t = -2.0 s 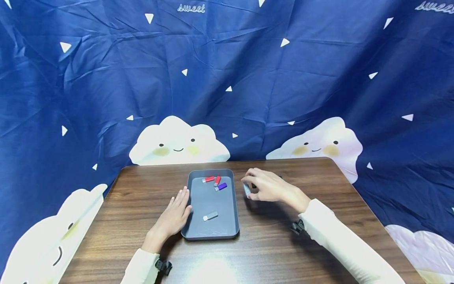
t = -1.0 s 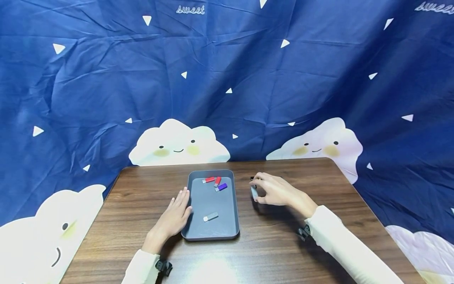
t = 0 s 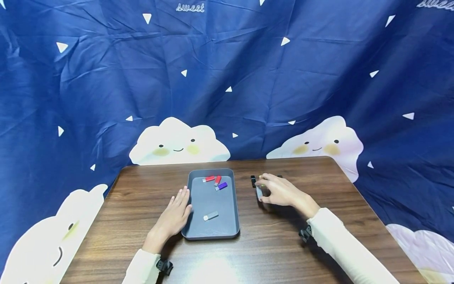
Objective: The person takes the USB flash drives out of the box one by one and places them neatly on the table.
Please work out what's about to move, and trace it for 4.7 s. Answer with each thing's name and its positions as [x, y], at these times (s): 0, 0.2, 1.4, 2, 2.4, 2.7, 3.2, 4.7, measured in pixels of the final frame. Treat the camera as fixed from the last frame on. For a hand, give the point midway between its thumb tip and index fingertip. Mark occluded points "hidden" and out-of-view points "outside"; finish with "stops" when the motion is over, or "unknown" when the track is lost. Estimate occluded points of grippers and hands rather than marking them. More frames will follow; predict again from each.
gray USB flash drive: [259, 193] [260, 194] [258, 198] [257, 199] stops

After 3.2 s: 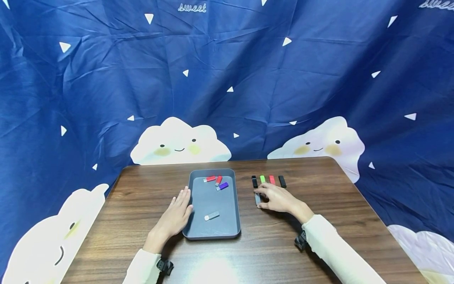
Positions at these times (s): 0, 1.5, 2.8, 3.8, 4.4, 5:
right hand: [261, 199] [261, 197] [257, 194] [246, 194] [238, 194] [229, 198]

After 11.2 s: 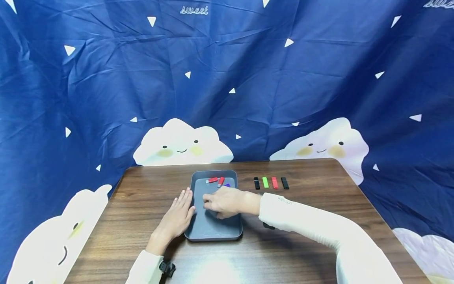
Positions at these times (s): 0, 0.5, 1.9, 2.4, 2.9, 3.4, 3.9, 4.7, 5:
gray USB flash drive: hidden hidden [225, 203] [229, 202] [232, 201] [235, 201] [237, 201] [241, 198] [244, 197]
right hand: [217, 212] [220, 208] [227, 202] [231, 200] [233, 200] [236, 200] [239, 199] [243, 196] [247, 194]

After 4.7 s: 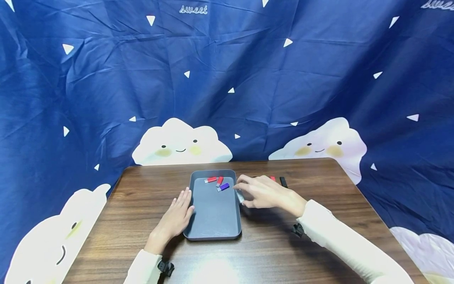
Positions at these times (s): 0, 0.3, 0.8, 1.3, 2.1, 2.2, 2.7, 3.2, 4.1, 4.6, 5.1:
gray USB flash drive: [240, 197] [243, 196] [247, 195] [251, 194] [256, 193] [257, 193] [261, 193] [264, 194] [268, 195] stops
right hand: [242, 195] [246, 193] [250, 193] [254, 191] [259, 191] [260, 191] [264, 191] [267, 192] [271, 192] stops

